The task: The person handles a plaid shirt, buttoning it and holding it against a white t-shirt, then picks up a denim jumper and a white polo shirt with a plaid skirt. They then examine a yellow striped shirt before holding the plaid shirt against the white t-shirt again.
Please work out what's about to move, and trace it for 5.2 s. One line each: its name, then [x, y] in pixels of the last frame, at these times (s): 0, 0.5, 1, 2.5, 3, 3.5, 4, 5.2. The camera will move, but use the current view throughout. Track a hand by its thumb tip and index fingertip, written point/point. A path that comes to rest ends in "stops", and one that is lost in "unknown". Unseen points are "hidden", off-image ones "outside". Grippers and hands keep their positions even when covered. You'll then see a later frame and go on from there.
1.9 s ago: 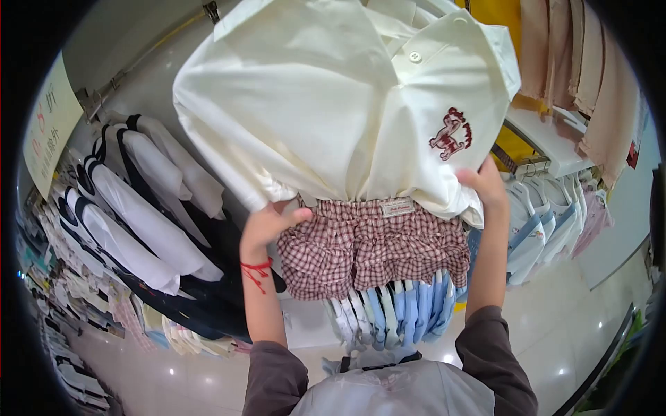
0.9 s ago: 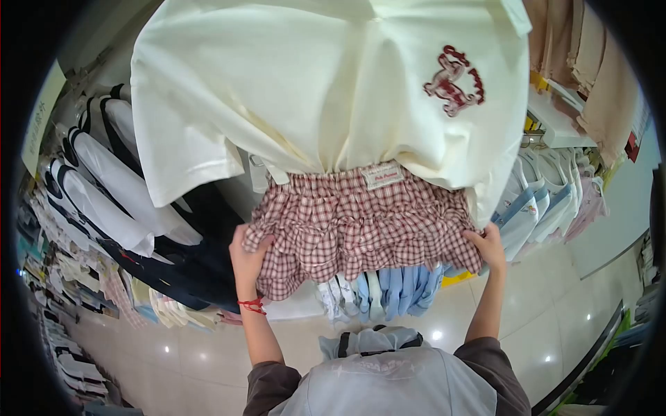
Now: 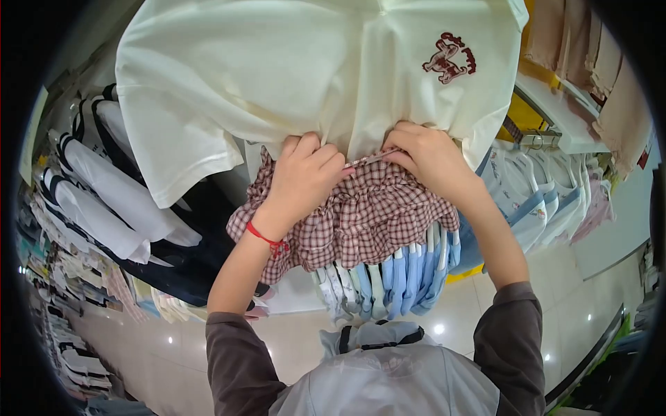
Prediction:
red plaid ruffled skirt: [354, 213] [360, 226] [354, 235] [328, 237] [334, 225] [333, 220] [347, 232] [359, 181]
cream polo shirt with red emblem: [323, 68] [328, 81] [325, 92] [326, 103] stops
left hand: [343, 175]/[332, 166] [344, 179]/[319, 175] [347, 196]/[323, 190] [381, 301]/[378, 274] [325, 290]/[326, 272] [346, 267]/[350, 243] [377, 243]/[377, 226] [341, 274]/[337, 260]
right hand: [390, 157]/[393, 147] [423, 162]/[412, 146] [406, 207]/[395, 165] [334, 221]/[350, 197] [332, 167]/[342, 147] [428, 195]/[399, 165] [429, 238]/[405, 213] [400, 115]/[391, 114]

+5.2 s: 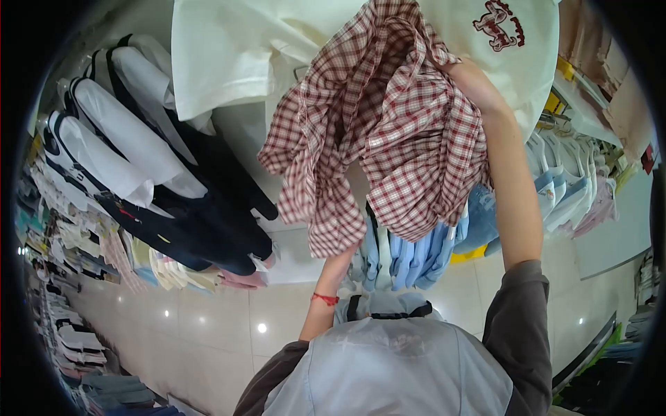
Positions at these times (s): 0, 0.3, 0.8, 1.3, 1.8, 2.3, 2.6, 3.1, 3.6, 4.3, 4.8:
red plaid ruffled skirt: [380, 130] [366, 132] [376, 138] [375, 178] [199, 215] stops
pink plaid button shirt: [118, 260] [118, 260] [118, 260] [118, 260] [118, 260] [118, 260] [118, 260] [118, 260] [117, 246] [104, 268] [118, 267]
left hand: [352, 232]/[347, 219] [323, 195]/[328, 181] [298, 230]/[329, 191] [344, 234]/[335, 219] [348, 265]/[346, 250] [353, 304]/[348, 291] [309, 323]/[307, 315] [182, 287]/[179, 283] [109, 230]/[100, 229] [76, 258]/[78, 254] [84, 256]/[81, 251]
right hand: [428, 62]/[417, 64] [430, 85]/[418, 59] [438, 87]/[432, 60] [414, 247]/[419, 230] [411, 262]/[411, 245] [353, 327]/[350, 314] [308, 335]/[302, 327] [220, 291]/[220, 284] [158, 284]/[159, 280] [107, 260]/[104, 247] [109, 237]/[110, 232]

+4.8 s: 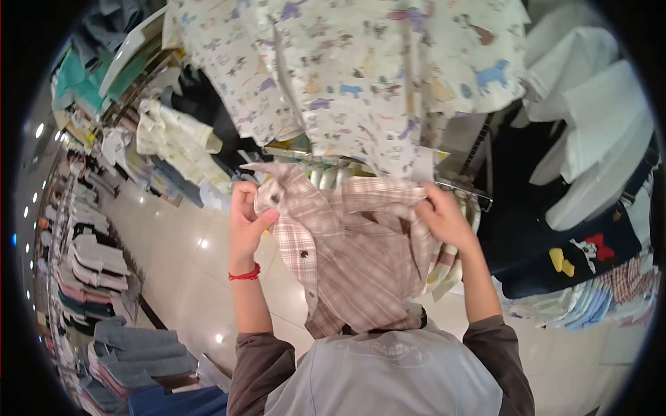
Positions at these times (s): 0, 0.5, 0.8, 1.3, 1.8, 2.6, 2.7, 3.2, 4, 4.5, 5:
pink plaid button shirt: [354, 255] [414, 244] [425, 230] [416, 265] [389, 237] [387, 227] [379, 225] [369, 189] [353, 234] [338, 245] [295, 274]
left hand: [274, 211]/[259, 191] [251, 248]/[245, 206] [346, 189]/[332, 174] [423, 228]/[423, 229] [366, 216]/[372, 207] [359, 170]/[372, 168] [361, 165]/[376, 162] [289, 116]/[318, 103] [333, 232]/[344, 227] [292, 245]/[304, 235] [274, 284]/[283, 267]
right hand: [418, 207]/[416, 194] [557, 279]/[567, 249] [520, 201]/[523, 204] [426, 260]/[432, 252] [435, 239]/[441, 228] [401, 247]/[407, 219] [396, 253]/[398, 223] [394, 265]/[396, 237] [374, 281]/[379, 279] [333, 287]/[343, 264] [287, 306]/[287, 253]

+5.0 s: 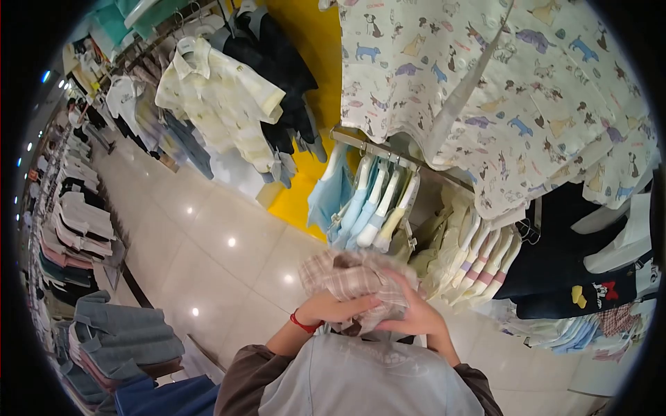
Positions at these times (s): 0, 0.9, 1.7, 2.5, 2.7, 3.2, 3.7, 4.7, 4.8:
pink plaid button shirt: [356, 283] [238, 176] [142, 172] [128, 139] [126, 131] [127, 117] [117, 95] [119, 79] [119, 81]
left hand: [370, 305]/[380, 285] [208, 164]/[217, 150] [123, 159]/[127, 160] [129, 126]/[128, 130] [127, 110]/[127, 107] [130, 84]/[130, 79] [114, 96]/[113, 88] [124, 80]/[127, 76] [120, 80]/[122, 77]
right hand: [377, 328]/[383, 269] [278, 240]/[278, 202] [166, 145]/[167, 153] [120, 157]/[121, 154] [124, 144]/[124, 140] [132, 111]/[133, 108] [120, 84]/[119, 83] [117, 76]/[116, 73] [117, 76]/[118, 71]

